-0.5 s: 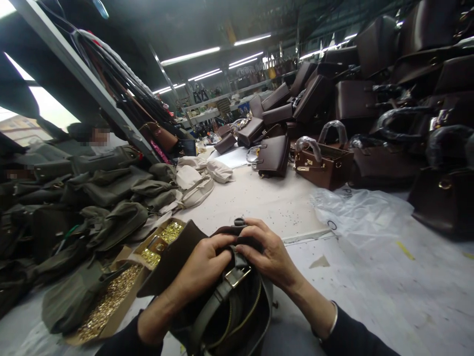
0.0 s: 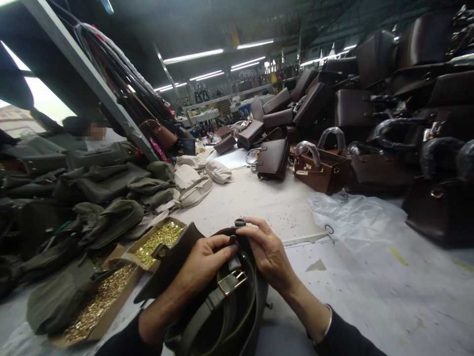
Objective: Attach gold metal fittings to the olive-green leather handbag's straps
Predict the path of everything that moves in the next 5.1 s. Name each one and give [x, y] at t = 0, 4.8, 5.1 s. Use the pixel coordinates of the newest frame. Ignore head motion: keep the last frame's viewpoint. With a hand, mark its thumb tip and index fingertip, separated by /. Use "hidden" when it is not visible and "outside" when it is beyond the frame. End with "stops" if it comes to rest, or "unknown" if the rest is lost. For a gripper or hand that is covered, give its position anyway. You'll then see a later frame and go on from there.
olive-green leather handbag: [218, 302] [283, 250] [262, 280]
left hand: [242, 248]/[243, 250] [282, 230]/[283, 229] [275, 235]/[279, 237]
right hand: [251, 238]/[238, 234] [292, 223]/[295, 221] [285, 229]/[290, 230]

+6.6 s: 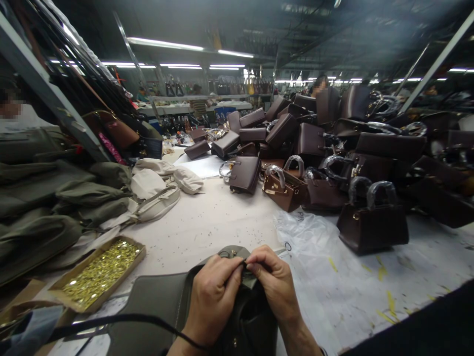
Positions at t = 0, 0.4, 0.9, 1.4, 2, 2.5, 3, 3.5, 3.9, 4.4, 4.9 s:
olive-green leather handbag: [222, 312] [224, 313] [222, 330] [225, 326] [230, 327] [237, 320] [239, 320] [216, 330] [210, 336] stops
left hand: [240, 269]/[246, 263] [244, 274]/[252, 270] [198, 262]/[201, 250] [182, 281]/[184, 270] [209, 276]/[221, 243] [224, 258]/[227, 243] [227, 254]/[233, 243] [215, 256]/[216, 253] [214, 260]/[215, 258] [215, 263]/[218, 260] [216, 263]/[219, 261]
right hand: [249, 264]/[248, 268] [249, 265]/[253, 262] [241, 279]/[238, 284] [245, 259]/[244, 264] [234, 257]/[235, 259] [239, 251]/[239, 254] [240, 253]/[239, 254] [221, 272]/[214, 275] [220, 273]/[212, 276] [221, 272]/[215, 273] [226, 272]/[216, 277]

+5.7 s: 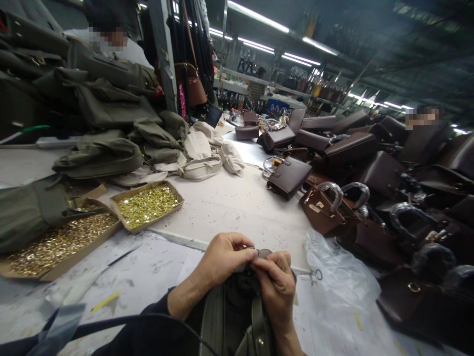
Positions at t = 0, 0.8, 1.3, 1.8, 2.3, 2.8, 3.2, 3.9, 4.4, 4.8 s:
olive-green leather handbag: [236, 316] [238, 313] [241, 315] [242, 315] [244, 320] [250, 322] stops
left hand: [256, 252]/[255, 250] [259, 252]/[256, 249] [260, 254]/[257, 251] [259, 254]/[256, 253] [258, 253]/[253, 250] [256, 266]/[254, 254] [252, 262]/[255, 253] [254, 260]/[251, 247] [250, 260]/[244, 245] [250, 260]/[246, 246]
right hand: [259, 264]/[253, 265] [256, 260]/[254, 261] [257, 259]/[261, 262] [255, 258]/[261, 262] [253, 260]/[251, 252] [258, 263]/[254, 257] [258, 260]/[258, 256] [259, 259]/[254, 252] stops

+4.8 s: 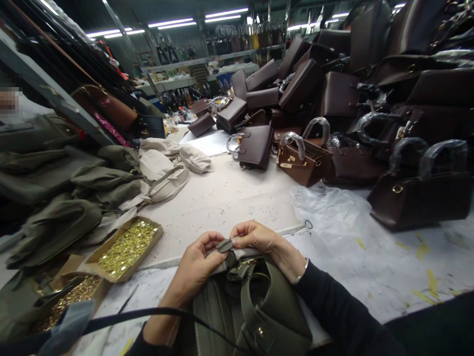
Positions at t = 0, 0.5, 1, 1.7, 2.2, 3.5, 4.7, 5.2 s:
olive-green leather handbag: [248, 307] [248, 309] [242, 309] [239, 312] [238, 314] [166, 308] [164, 339] [165, 317]
left hand: [227, 254]/[223, 241] [226, 247]/[226, 236] [222, 248]/[225, 238] [222, 246]/[221, 236] [223, 255]/[219, 244] [164, 306]/[156, 300] [187, 279]/[187, 289] [157, 320]/[157, 311]
right hand: [232, 246]/[232, 244] [231, 247]/[233, 239] [232, 249]/[229, 239] [230, 249]/[229, 240] [231, 250]/[231, 242] [140, 269]/[148, 262] [43, 346]/[52, 347] outside/[29, 327]

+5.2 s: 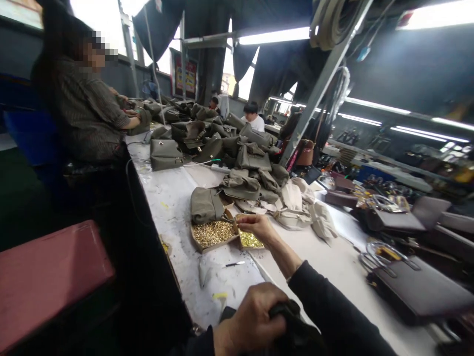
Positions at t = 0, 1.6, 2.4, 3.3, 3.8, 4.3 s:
olive-green leather handbag: [293, 326] outside outside outside stops
small gold metal fitting: [236, 222] [333, 311] [323, 310] [324, 312] hidden hidden
left hand: [284, 317]/[288, 312] [311, 312]/[298, 283] [312, 313]/[298, 291] [309, 318]/[295, 290] [313, 320]/[293, 297] [310, 319]/[292, 297]
right hand: [235, 225]/[238, 226] [339, 317]/[324, 307] [323, 316]/[323, 315] [325, 315]/[327, 326] [322, 317]/[325, 323] [325, 321]/[327, 322]

